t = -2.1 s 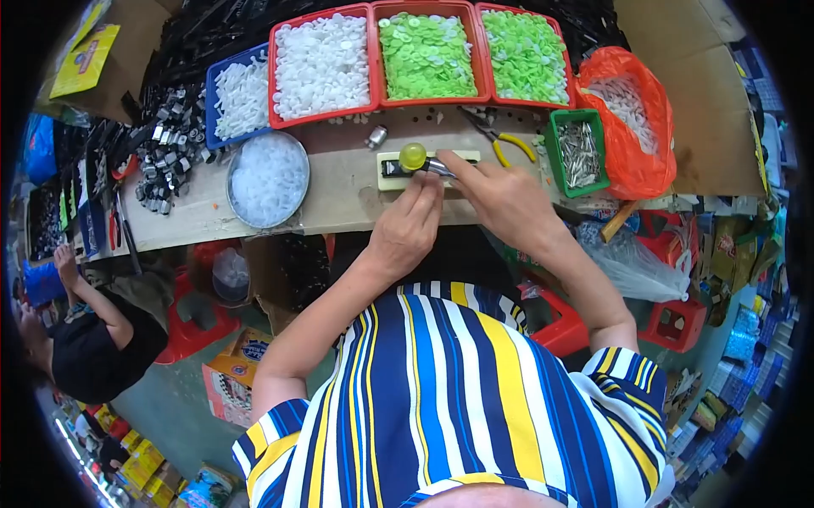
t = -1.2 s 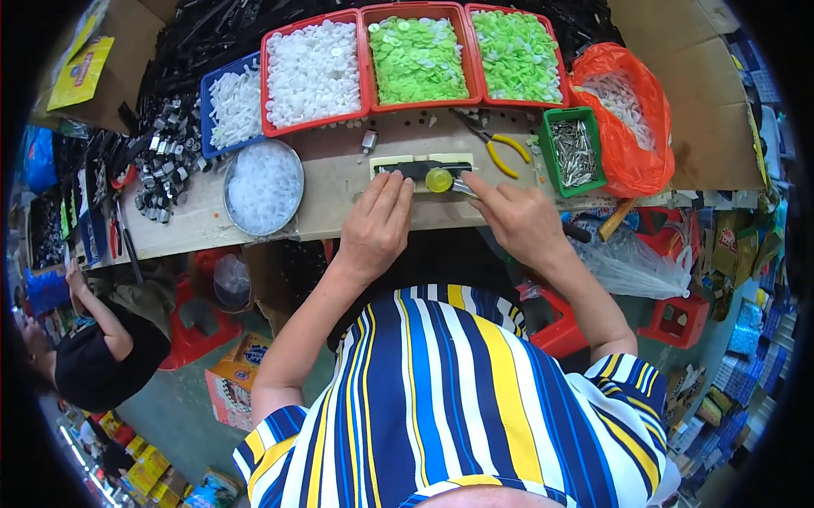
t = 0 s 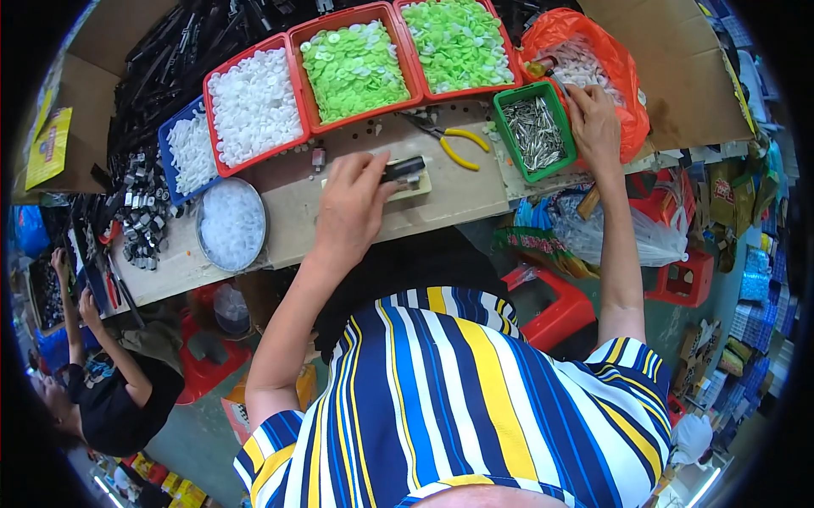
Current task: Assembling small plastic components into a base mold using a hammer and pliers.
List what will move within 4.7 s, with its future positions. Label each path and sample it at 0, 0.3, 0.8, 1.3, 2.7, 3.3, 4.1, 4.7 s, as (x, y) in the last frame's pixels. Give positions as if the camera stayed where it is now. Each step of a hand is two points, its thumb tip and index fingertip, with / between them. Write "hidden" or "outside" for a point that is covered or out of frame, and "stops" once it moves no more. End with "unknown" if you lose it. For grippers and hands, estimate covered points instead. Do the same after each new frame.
yellow-handled pliers: (446, 136) (446, 136) (441, 139) (459, 153) (438, 154) (430, 140) (413, 134) (413, 134)
assembled black plastic gearbox: (388, 171) (333, 160) (332, 191) (347, 170) hidden hidden hidden hidden
black plastic housing half: hidden hidden hidden hidden hidden hidden (327, 109) (375, 184)
small silver motor: (318, 159) (318, 159) (318, 159) (318, 159) (318, 159) (318, 159) (318, 159) (330, 173)
left hand: (385, 186)/(384, 155) (351, 151)/(342, 140) (366, 169)/(343, 166) (360, 168)/(361, 158) (317, 298)/(309, 284) (259, 26)/(249, 26) (296, 115)/(304, 102) (307, 183)/(322, 157)
right hand: (574, 99)/(573, 84) (488, 149)/(493, 135) (448, 158)/(457, 141) (470, 166)/(474, 158) (453, 172)/(447, 160) (446, 173)/(446, 141) (410, 154)/(399, 128) (412, 191)/(401, 183)

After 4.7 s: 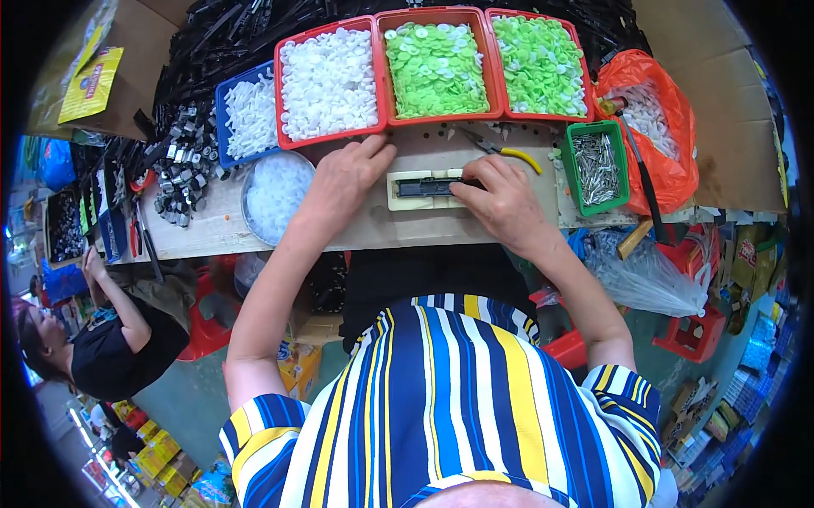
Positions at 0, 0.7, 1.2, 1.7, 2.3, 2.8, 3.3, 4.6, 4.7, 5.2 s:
small silver motor: (397, 167) (410, 188) stops
white plastic gear: hidden hidden hidden hidden hidden (371, 113) (415, 150) (422, 187) stops
thin metal pin: hidden hidden hidden hidden hidden (481, 148) (425, 156) hidden hidden hidden
left hand: (367, 171)/(388, 148) (393, 199)/(403, 178) (397, 200)/(403, 177) (400, 196)/(402, 175) (337, 95)/(337, 91) (364, 107)/(365, 103) (411, 145)/(413, 141) (423, 213)/(424, 193) stops
right hand: (472, 201)/(463, 191) (465, 210)/(456, 190) (491, 197)/(481, 184) (590, 162)/(593, 157) (600, 162)/(603, 157) (493, 157)/(499, 152) (436, 165)/(443, 163) (436, 187)/(439, 181) stops

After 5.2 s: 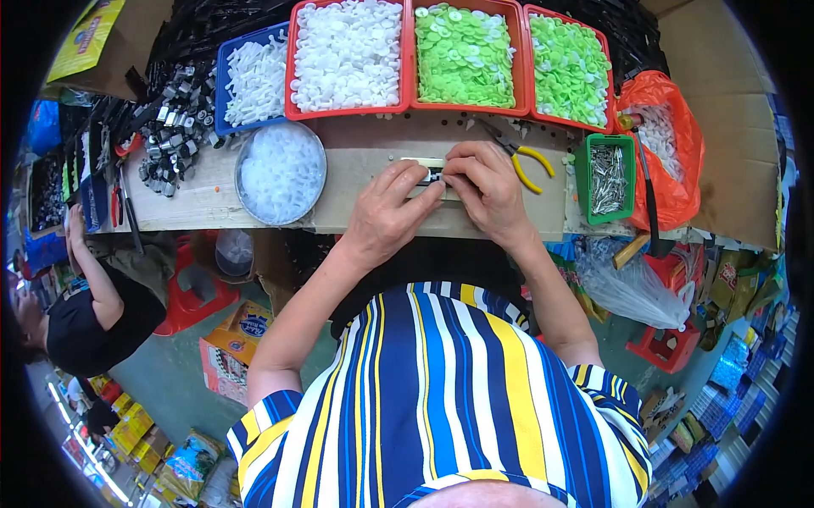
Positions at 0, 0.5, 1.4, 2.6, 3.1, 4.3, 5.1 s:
green plastic disc gear: hidden hidden hidden (450, 77) (501, 145) (483, 164) (445, 176)
left hand: (432, 204)/(438, 186) (430, 202)/(440, 181) (433, 201)/(437, 184) (447, 74)/(453, 65) (498, 140)/(501, 124) (475, 173)/(480, 155) (433, 206)/(442, 189)
right hand: (450, 178)/(453, 170) (450, 176)/(456, 170) (500, 170)/(506, 162) (608, 166)/(611, 165) (513, 162)/(527, 158) (488, 173)/(495, 162) (458, 188)/(458, 178)

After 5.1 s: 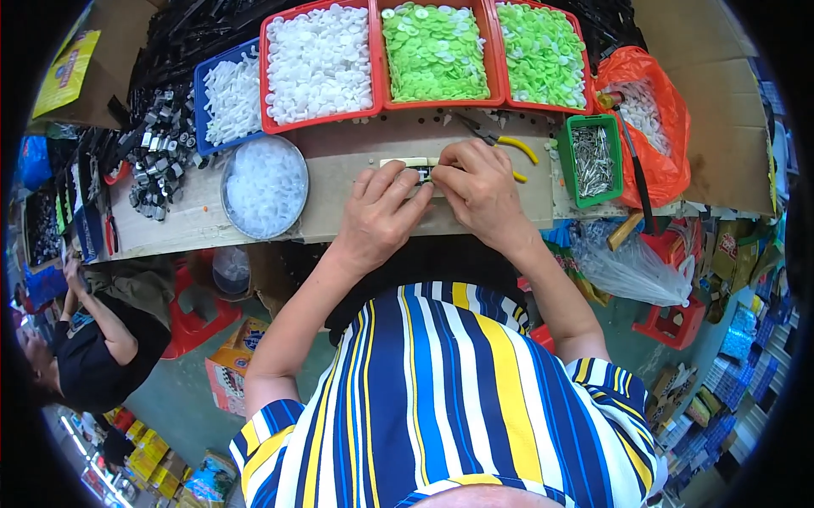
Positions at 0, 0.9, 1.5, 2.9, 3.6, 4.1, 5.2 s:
small green plastic gear: hidden hidden hidden (513, 151) (491, 160) (485, 166) (436, 174)
left hand: (418, 205)/(424, 187) (513, 94)/(521, 87) (544, 81)/(542, 79) (495, 161)/(494, 155) (475, 170)/(475, 163) (463, 182)/(465, 166) (417, 209)/(428, 185)
right hand: (441, 184)/(440, 175) (585, 158)/(590, 153) (585, 155)/(588, 151) (517, 168)/(525, 158) (490, 179)/(503, 167) (490, 177)/(497, 167) (456, 182)/(455, 166)

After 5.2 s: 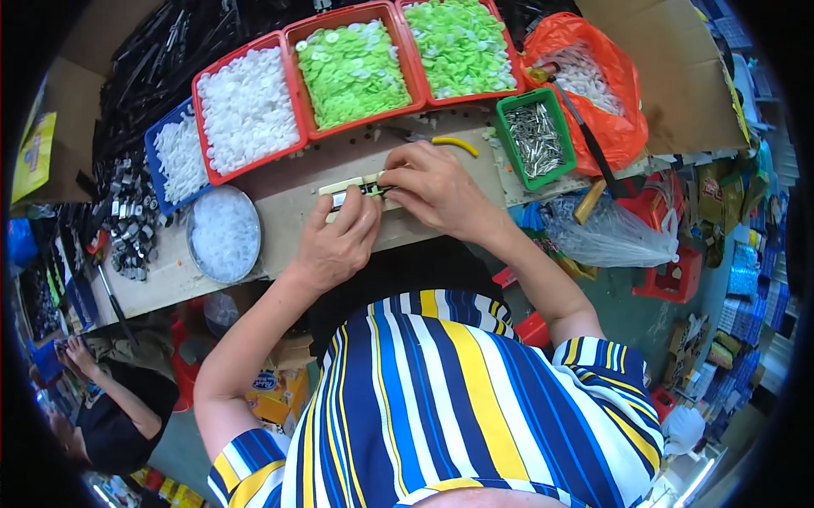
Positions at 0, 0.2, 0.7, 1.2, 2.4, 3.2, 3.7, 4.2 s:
white cross-shaped plastic rod: hidden hidden hidden hidden (185, 198) (247, 201) (334, 174) (340, 185)
white plastic sleeve piece: hidden hidden hidden hidden (487, 117) (412, 171) (384, 171) (373, 180)
left hand: (366, 226)/(371, 201) (360, 227)/(368, 201) (331, 209)/(331, 192) (167, 170)/(161, 169) (180, 191)/(177, 194) (234, 214)/(232, 203) (317, 192)/(315, 177) (329, 198)/(324, 183)
right hand: (396, 192)/(391, 177) (485, 127)/(480, 114) (591, 85)/(579, 63) (594, 75)/(592, 61) (501, 120)/(497, 106) (423, 172)/(425, 158) (403, 175)/(406, 163) (386, 196)/(382, 170)

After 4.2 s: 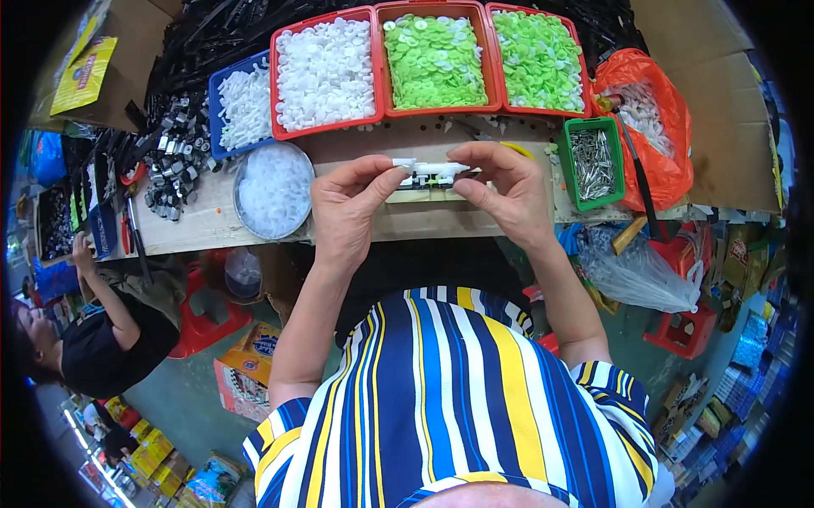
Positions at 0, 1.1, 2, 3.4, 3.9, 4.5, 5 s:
yellow-faced hammer: (633, 150) (633, 150) (633, 150) (633, 150) (633, 150) (647, 135) (525, 195)
white plastic sleeve piece: (443, 169) (467, 179) (470, 183) hidden hidden hidden hidden
black plastic cover: hidden hidden hidden (424, 179) (450, 179) stops
left hand: (397, 176)/(394, 161) (442, 185)/(444, 173) (443, 188)/(444, 179) (372, 172)/(369, 161) (429, 194)/(433, 177) (434, 193)/(445, 178) (435, 192)/(448, 177)
right hand: (453, 187)/(453, 161) (478, 194)/(480, 173) (604, 66)/(589, 44) (441, 197)/(439, 173) (555, 137)/(560, 115) (638, 137)/(646, 136) (518, 203)/(521, 178)

